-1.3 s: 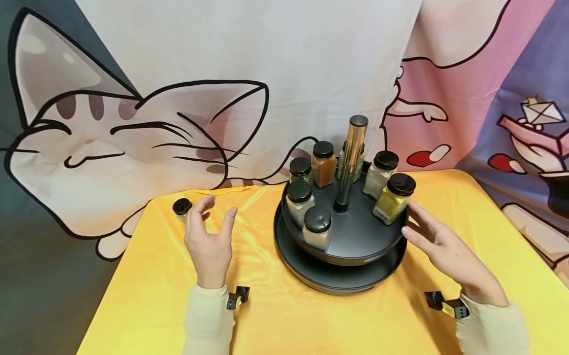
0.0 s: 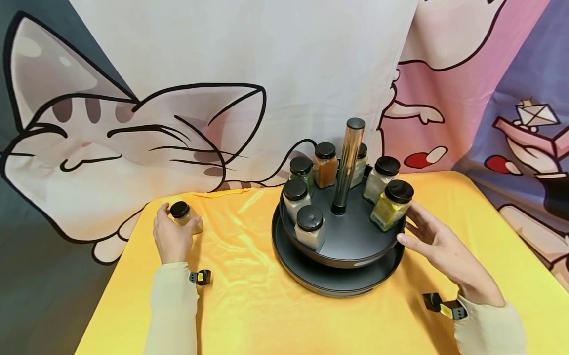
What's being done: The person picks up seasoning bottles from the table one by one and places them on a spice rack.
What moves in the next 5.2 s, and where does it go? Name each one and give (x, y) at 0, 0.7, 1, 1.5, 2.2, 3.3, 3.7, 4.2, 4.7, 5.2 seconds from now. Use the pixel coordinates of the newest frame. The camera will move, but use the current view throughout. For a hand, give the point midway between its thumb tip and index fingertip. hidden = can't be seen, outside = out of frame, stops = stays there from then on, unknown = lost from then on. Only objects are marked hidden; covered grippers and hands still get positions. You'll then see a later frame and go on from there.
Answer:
black-lidded jar of tan seasoning: (186, 216) (186, 216) (185, 217) (185, 218) (181, 211) (227, 219) (252, 225) (300, 225) (330, 229) (336, 229)
left hand: (178, 209) (181, 210) (181, 211) (180, 211) (178, 203) (219, 210) (246, 215) (300, 221) (335, 222) (341, 224)

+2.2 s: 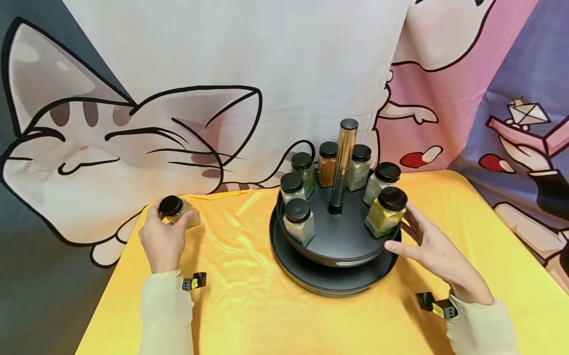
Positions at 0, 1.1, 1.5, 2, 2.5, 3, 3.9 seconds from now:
black-lidded jar of tan seasoning: (178, 211) (218, 216) (241, 219) (290, 221) (323, 226) (330, 227) (336, 224)
left hand: (176, 204) (216, 211) (242, 215) (295, 220) (330, 221) (336, 223) (340, 219)

